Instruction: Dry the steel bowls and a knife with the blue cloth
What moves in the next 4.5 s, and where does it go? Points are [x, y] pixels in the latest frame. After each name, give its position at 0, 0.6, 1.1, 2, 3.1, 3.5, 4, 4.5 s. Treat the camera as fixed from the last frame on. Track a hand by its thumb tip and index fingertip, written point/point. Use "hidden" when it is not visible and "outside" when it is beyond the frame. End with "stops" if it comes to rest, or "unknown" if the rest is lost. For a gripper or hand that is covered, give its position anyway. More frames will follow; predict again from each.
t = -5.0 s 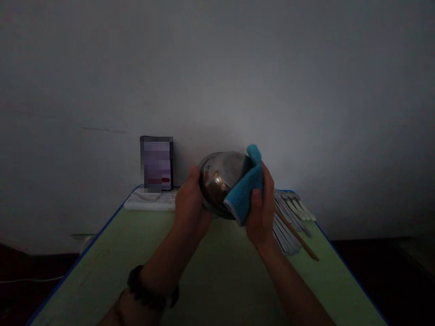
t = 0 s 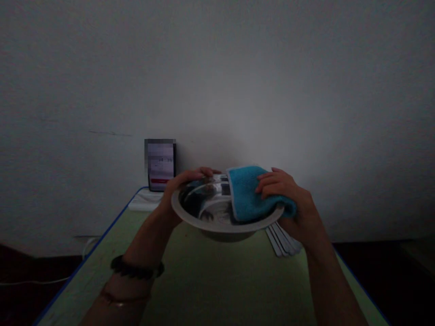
blue cloth: [251, 194] [248, 194] [242, 201] [242, 216] [244, 216] [247, 218] [244, 205] [247, 208]
steel bowl: [224, 206] [226, 218] [226, 220] [226, 236] [230, 235] [227, 231] [230, 228] [229, 219]
left hand: [205, 175]/[211, 181] [214, 184]/[217, 188] [214, 186]/[214, 186] [220, 199]/[229, 197] [228, 199]/[230, 196] [222, 195]/[225, 195] [221, 198]/[220, 205] [217, 199]/[212, 208]
right hand: [270, 204]/[259, 200] [278, 195]/[258, 186] [245, 201]/[248, 195] [244, 211]/[240, 204] [242, 205]/[245, 198] [244, 207]/[242, 203] [242, 197]/[244, 196] [248, 201]/[248, 204]

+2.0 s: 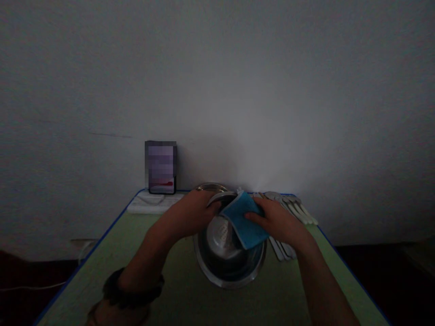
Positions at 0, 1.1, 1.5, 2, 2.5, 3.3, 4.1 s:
blue cloth: [245, 219] [247, 220] [250, 221] [246, 208] [250, 211] [251, 199] [252, 198]
steel bowl: [228, 241] [233, 240] [229, 235] [233, 232] [231, 223] [232, 194] [231, 198]
left hand: [222, 202]/[231, 200] [231, 202]/[232, 199] [225, 199]/[227, 198] [223, 201]/[222, 208] [219, 202]/[214, 212] [220, 190]/[215, 203] [218, 188]/[214, 201]
right hand: [247, 214]/[242, 207] [245, 208]/[247, 201] [246, 210]/[244, 206] [245, 200]/[247, 199] [250, 204]/[250, 207] [252, 192]/[250, 195] [253, 190]/[250, 192]

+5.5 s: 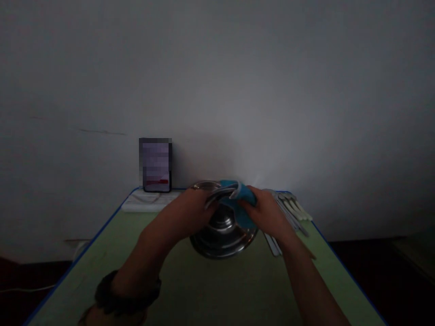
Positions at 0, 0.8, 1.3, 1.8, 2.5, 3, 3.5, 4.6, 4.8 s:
blue cloth: [238, 201] [250, 193] [242, 195] [246, 193] [244, 191] [244, 197] [242, 194] [245, 194] [241, 191]
steel bowl: [223, 224] [228, 195] [221, 216] [228, 185] [223, 189] [221, 212] [224, 187] [222, 208] [217, 182]
left hand: [219, 197]/[223, 197] [220, 190]/[227, 177] [220, 185]/[230, 177] [216, 176]/[213, 161] [214, 173]/[216, 156] [219, 182]/[224, 176] [211, 175]/[212, 164] [212, 186]/[204, 201] [202, 175]/[196, 191]
right hand: [241, 200]/[237, 199] [249, 188]/[247, 191] [242, 191]/[243, 197] [246, 186]/[242, 186] [245, 185]/[240, 189] [243, 193]/[242, 199] [240, 190]/[237, 191] [244, 191]/[243, 195] [243, 187]/[237, 191]

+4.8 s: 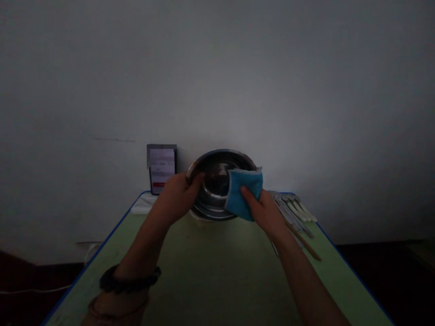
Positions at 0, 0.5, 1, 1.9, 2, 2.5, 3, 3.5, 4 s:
blue cloth: [243, 192] [248, 192] [248, 200] [252, 197] [253, 196] [286, 211] [351, 253] [340, 224] [306, 220]
steel bowl: [220, 184] [226, 200] [230, 214] [237, 216] [239, 215] [280, 236] [363, 292] [353, 299] [340, 291]
left hand: [206, 178]/[201, 193] [213, 184]/[208, 197] [218, 192]/[213, 203] [223, 206]/[213, 224] [224, 207]/[217, 223] [261, 220]/[244, 242] [314, 259]/[303, 254] [317, 271]/[309, 264] [256, 239]/[253, 249]
right hand: [244, 188]/[239, 192] [248, 189]/[251, 190] [251, 196]/[252, 197] [255, 194]/[255, 195] [257, 192]/[256, 191] [286, 204]/[284, 206] [348, 241]/[340, 243] [347, 219]/[339, 222] [321, 216]/[306, 217]

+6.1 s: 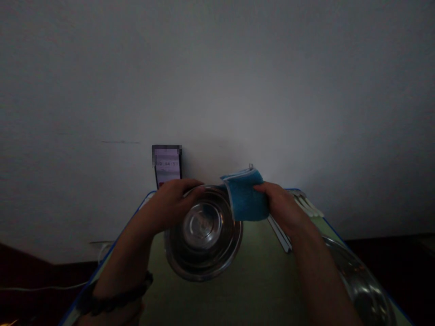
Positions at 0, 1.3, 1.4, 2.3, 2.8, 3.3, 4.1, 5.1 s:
blue cloth: [246, 195] [232, 211] [232, 212] [233, 211] [230, 211] [231, 213] [230, 218] [241, 202]
steel bowl: [203, 232] [208, 238] [209, 238] [210, 236] [211, 237] [212, 235] [215, 239] [229, 215]
left hand: [208, 189]/[209, 194] [211, 191]/[213, 199] [211, 191]/[213, 200] [210, 191]/[212, 200] [211, 192]/[211, 203] [212, 190]/[215, 197] [218, 194]/[221, 200] [209, 203]/[202, 201]
right hand: [257, 185]/[247, 187] [236, 199]/[231, 206] [234, 203]/[230, 205] [237, 197]/[238, 196] [235, 195]/[235, 193] [229, 208]/[232, 215] [230, 204]/[232, 203] [244, 197]/[244, 197]

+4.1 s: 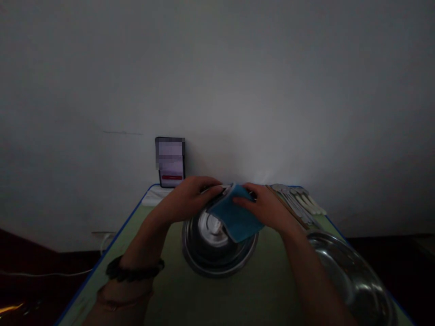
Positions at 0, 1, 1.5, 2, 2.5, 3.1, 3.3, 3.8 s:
blue cloth: [235, 213] [246, 197] [234, 205] [240, 201] [248, 200] [247, 191] [253, 188] [234, 205]
steel bowl: [219, 233] [234, 211] [225, 228] [224, 220] [233, 214] [228, 201] [231, 192] [227, 230]
left hand: [224, 187]/[226, 194] [214, 196]/[206, 195] [216, 208]/[211, 220] [216, 198]/[204, 214] [217, 198]/[211, 193] [214, 189]/[203, 209] [214, 187]/[208, 203] [220, 203]/[213, 209]
right hand: [235, 198]/[237, 198] [249, 192]/[249, 191] [236, 203]/[231, 193] [240, 192]/[242, 193] [248, 192]/[244, 193] [249, 182]/[247, 184] [256, 179]/[253, 181] [233, 203]/[235, 186]

